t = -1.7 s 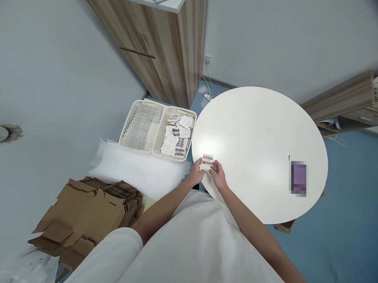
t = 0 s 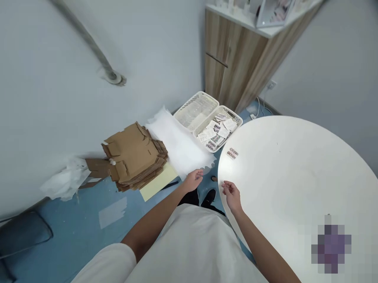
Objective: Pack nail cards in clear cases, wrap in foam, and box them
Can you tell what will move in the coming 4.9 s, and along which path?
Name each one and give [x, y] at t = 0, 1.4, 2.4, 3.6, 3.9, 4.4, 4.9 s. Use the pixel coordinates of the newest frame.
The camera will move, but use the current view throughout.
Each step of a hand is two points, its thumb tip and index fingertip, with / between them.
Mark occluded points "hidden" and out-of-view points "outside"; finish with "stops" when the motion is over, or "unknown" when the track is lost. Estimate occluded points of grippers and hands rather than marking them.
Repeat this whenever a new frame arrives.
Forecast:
clear hinged plastic case: hidden [186, 120] [186, 117] [255, 203] [272, 217] [273, 217] [271, 208]
left hand: [202, 176]/[204, 171] [184, 118]/[184, 112] [182, 118]/[185, 110] [249, 196]/[246, 194] [268, 208]/[266, 201] [267, 213]/[266, 210] [265, 208]/[261, 203]
right hand: [224, 184]/[224, 181] [188, 121]/[191, 117] [190, 119]/[192, 116] [260, 216]/[262, 211] [286, 225]/[283, 218] [284, 217]/[281, 208] [284, 219]/[282, 215]

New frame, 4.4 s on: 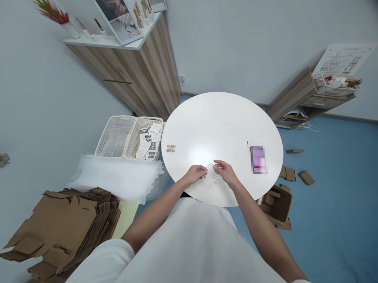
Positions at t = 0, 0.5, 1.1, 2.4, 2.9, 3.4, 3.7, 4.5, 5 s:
clear hinged plastic case: [212, 173] [207, 168] [206, 170] [212, 173] [215, 173] [216, 173] [215, 174] [214, 170] [217, 166]
left hand: [207, 174]/[208, 173] [203, 172]/[203, 170] [201, 179]/[200, 170] [208, 185]/[208, 163] [211, 186]/[210, 164] [209, 181]/[208, 171] [208, 184]/[207, 176] [209, 180]/[208, 173] [210, 177]/[210, 170]
right hand: [215, 168]/[214, 163] [215, 169]/[216, 167] [211, 170]/[214, 166] [214, 184]/[212, 172] [216, 184]/[216, 172] [217, 185]/[217, 172] [226, 163]/[219, 166] [221, 182]/[222, 174] [223, 179]/[222, 171]

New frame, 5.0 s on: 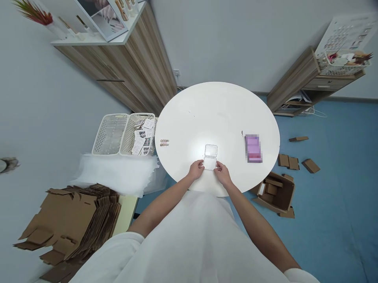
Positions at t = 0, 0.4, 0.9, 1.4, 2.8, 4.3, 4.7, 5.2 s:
white card of press-on nails: [164, 143] [164, 143] [164, 143] [164, 143] [167, 145] [211, 162] [211, 163] [206, 163]
left hand: [204, 169]/[204, 162] [206, 168]/[206, 163] [194, 168]/[194, 161] [157, 147]/[159, 141] [163, 150]/[165, 140] [207, 169]/[208, 157] [208, 169]/[207, 158] [201, 164]/[201, 157]
right hand: [216, 170]/[215, 162] [216, 169]/[217, 161] [211, 167]/[215, 158] [173, 154]/[174, 145] [171, 151]/[173, 140] [215, 169]/[215, 157] [215, 169]/[216, 157] [211, 165]/[212, 158]

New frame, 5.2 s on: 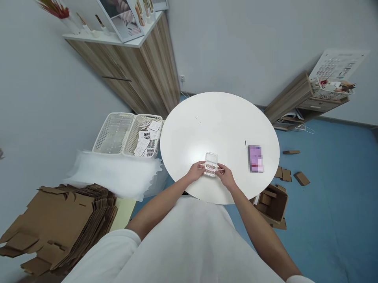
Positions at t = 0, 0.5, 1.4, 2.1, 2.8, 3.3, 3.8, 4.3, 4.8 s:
white card of press-on nails: [211, 169] [212, 173] [216, 171] [217, 167] [218, 167] [213, 167] [184, 158] [169, 143] [169, 142]
clear hinged plastic case: [211, 164] [213, 168] [216, 170] [217, 166] [218, 167] [213, 167] [184, 158] [169, 143] [169, 142]
left hand: [207, 170]/[205, 163] [207, 172]/[208, 165] [210, 169]/[210, 166] [213, 174]/[211, 170] [214, 173]/[213, 170] [208, 172]/[207, 163] [184, 165]/[179, 157] [169, 152]/[164, 144] [169, 153]/[164, 143]
right hand: [216, 172]/[217, 164] [221, 166]/[219, 166] [222, 169]/[222, 164] [222, 172]/[221, 169] [222, 172]/[223, 168] [216, 175]/[220, 161] [188, 165]/[191, 152] [174, 151]/[177, 140] [173, 150]/[176, 139]

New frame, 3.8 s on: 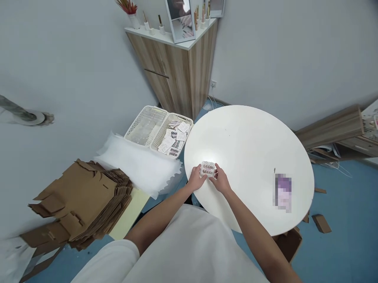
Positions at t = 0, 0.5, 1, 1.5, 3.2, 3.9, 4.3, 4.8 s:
white card of press-on nails: [208, 169] [195, 149] stops
clear hinged plastic case: [208, 169] [195, 149] stops
white foam sheet: [138, 164] [138, 164] [138, 164] [138, 164] [138, 164] [138, 164] [138, 162] [152, 157]
left hand: [206, 176]/[202, 166] [193, 158]/[190, 148] [193, 159]/[190, 147] [190, 173]/[188, 162] [150, 179]/[148, 173] [143, 177]/[144, 177] [147, 176]/[142, 173] [159, 175]/[153, 170]
right hand: [211, 177]/[215, 164] [197, 158]/[202, 147] [197, 157]/[202, 146] [198, 161]/[205, 149] [150, 182]/[146, 173] [150, 170]/[154, 164] [155, 163]/[153, 162] [175, 164]/[169, 159]

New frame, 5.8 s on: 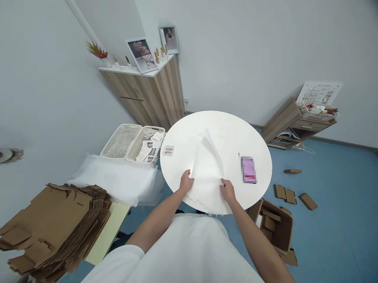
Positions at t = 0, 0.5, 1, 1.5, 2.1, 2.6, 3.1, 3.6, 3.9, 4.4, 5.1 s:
white card of press-on nails: [168, 150] [168, 150] [168, 150] [168, 150] [173, 152] [203, 166] [208, 179] stops
clear hinged plastic case: [168, 150] [168, 150] [168, 150] [168, 150] [173, 152] [203, 166] [208, 179] stops
left hand: [193, 179]/[190, 171] [198, 186]/[199, 178] [199, 187]/[198, 178] [172, 159]/[167, 151] [170, 162]/[168, 153] [196, 176]/[197, 167] [200, 189]/[203, 179] [196, 195]/[199, 189] [197, 197]/[200, 193] [194, 188]/[196, 190] [194, 181]/[197, 176]
right hand: [223, 186]/[221, 179] [220, 187]/[218, 179] [221, 184]/[219, 178] [182, 161]/[183, 156] [176, 160]/[177, 152] [211, 179]/[208, 169] [217, 193]/[211, 183] [210, 207]/[209, 200] [210, 194]/[209, 196] [217, 198]/[216, 196] [218, 184]/[215, 179]

